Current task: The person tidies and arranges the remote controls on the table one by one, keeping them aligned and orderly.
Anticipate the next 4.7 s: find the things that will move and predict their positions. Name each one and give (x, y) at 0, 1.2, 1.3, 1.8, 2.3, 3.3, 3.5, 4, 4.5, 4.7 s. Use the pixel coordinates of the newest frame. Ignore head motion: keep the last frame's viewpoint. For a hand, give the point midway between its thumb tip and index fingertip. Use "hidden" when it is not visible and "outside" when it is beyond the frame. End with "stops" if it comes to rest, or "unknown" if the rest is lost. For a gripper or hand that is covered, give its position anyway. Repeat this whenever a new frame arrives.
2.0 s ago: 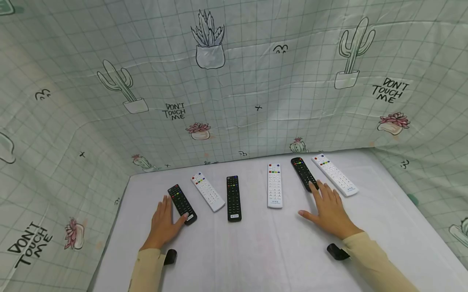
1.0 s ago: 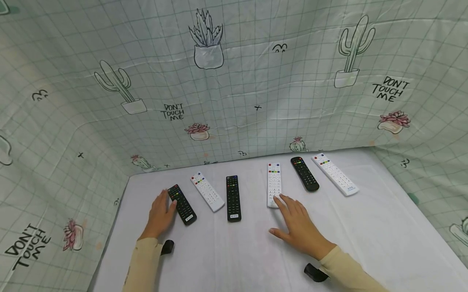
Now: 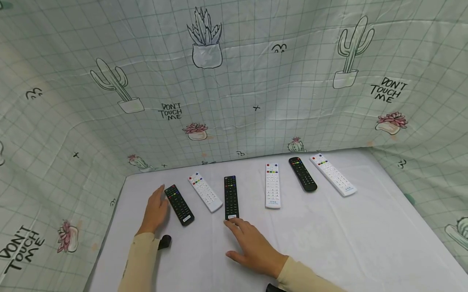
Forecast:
black remote control: (179, 205) (179, 205) (179, 205) (179, 205) (183, 207) (187, 215) (190, 219) (197, 232) (202, 243) (202, 248)
left hand: (167, 191) (170, 192) (170, 192) (173, 192) (174, 194) (178, 200) (181, 202) (191, 209) (197, 219) (197, 222)
right hand: (227, 235) (201, 227) (201, 226) (198, 223) (197, 220) (202, 228) (205, 234) (211, 247) (214, 259) (212, 263)

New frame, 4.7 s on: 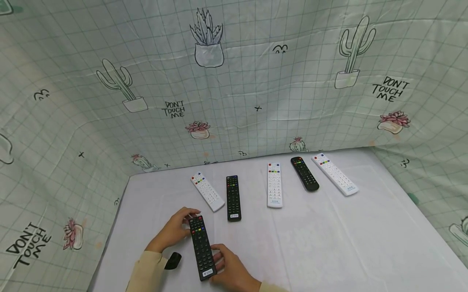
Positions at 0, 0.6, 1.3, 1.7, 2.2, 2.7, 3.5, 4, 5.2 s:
black remote control: (203, 247) (198, 255) (194, 258) stops
left hand: (199, 221) (198, 227) (197, 230) (196, 230) (196, 231) (195, 231) (193, 201) (192, 185) (194, 180)
right hand: (213, 261) (207, 269) (201, 272) (201, 273) (200, 274) (202, 274) (217, 229) (220, 213) (219, 206)

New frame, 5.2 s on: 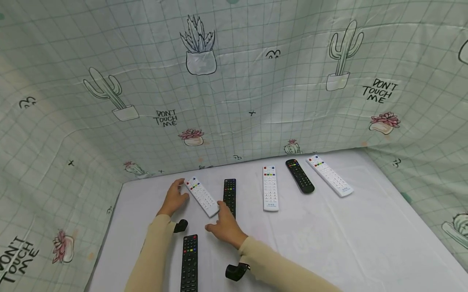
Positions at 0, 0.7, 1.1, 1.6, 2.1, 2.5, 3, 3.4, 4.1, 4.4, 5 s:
white remote control: (202, 196) (201, 197) (197, 199) (193, 202) (192, 203) (192, 202) (190, 202) (191, 204) (204, 219) (208, 224) (213, 238)
left hand: (189, 185) (191, 184) (188, 188) (182, 192) (179, 195) (180, 196) (179, 198) (180, 199) (196, 204) (200, 208) (208, 216)
right hand: (215, 211) (209, 212) (209, 214) (210, 211) (211, 211) (211, 210) (208, 208) (208, 210) (214, 231) (218, 238) (220, 254)

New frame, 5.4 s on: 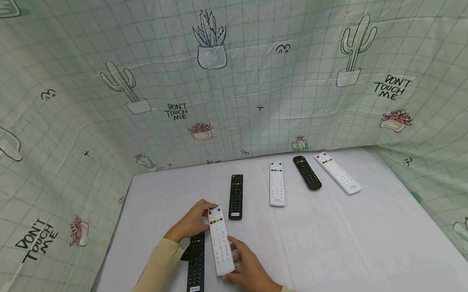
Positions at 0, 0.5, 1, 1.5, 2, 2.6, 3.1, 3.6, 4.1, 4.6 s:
white remote control: (220, 240) (220, 249) (220, 253) (220, 254) stops
left hand: (217, 216) (216, 222) (217, 225) (217, 227) (217, 227) (217, 228) (218, 227) (220, 206) (223, 187) (227, 180)
right hand: (227, 254) (228, 263) (228, 266) (228, 268) (225, 271) (227, 271) (232, 266) (244, 229) (247, 218) (245, 215)

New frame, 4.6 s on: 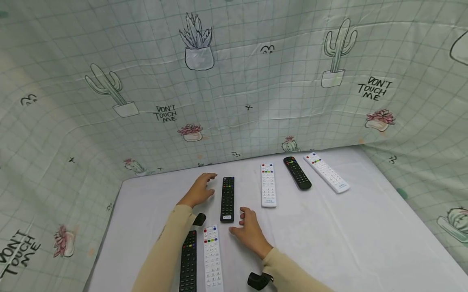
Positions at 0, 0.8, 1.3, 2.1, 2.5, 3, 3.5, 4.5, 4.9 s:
black remote control: (227, 200) (227, 200) (229, 199) (228, 202) (228, 204) (230, 207) (232, 215) (237, 238) (238, 246)
left hand: (218, 182) (226, 182) (230, 185) (226, 188) (225, 189) (223, 191) (224, 196) (231, 214) (232, 221)
right hand: (237, 217) (232, 215) (231, 213) (234, 213) (235, 216) (238, 221) (241, 230) (247, 253) (249, 260)

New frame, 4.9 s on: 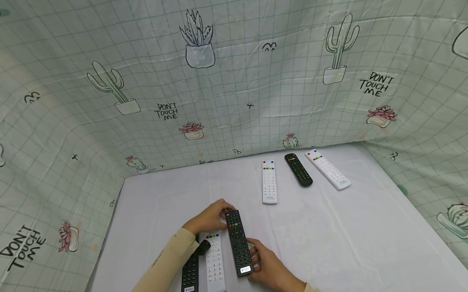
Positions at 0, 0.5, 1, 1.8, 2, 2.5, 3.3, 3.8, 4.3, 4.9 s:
left hand: (233, 218) (233, 221) (233, 223) (232, 223) (232, 223) (231, 218) (241, 192) (247, 182) (250, 178) (254, 175)
right hand: (250, 256) (248, 260) (249, 262) (248, 262) (248, 262) (252, 255) (275, 210) (277, 202) (273, 198) (270, 195)

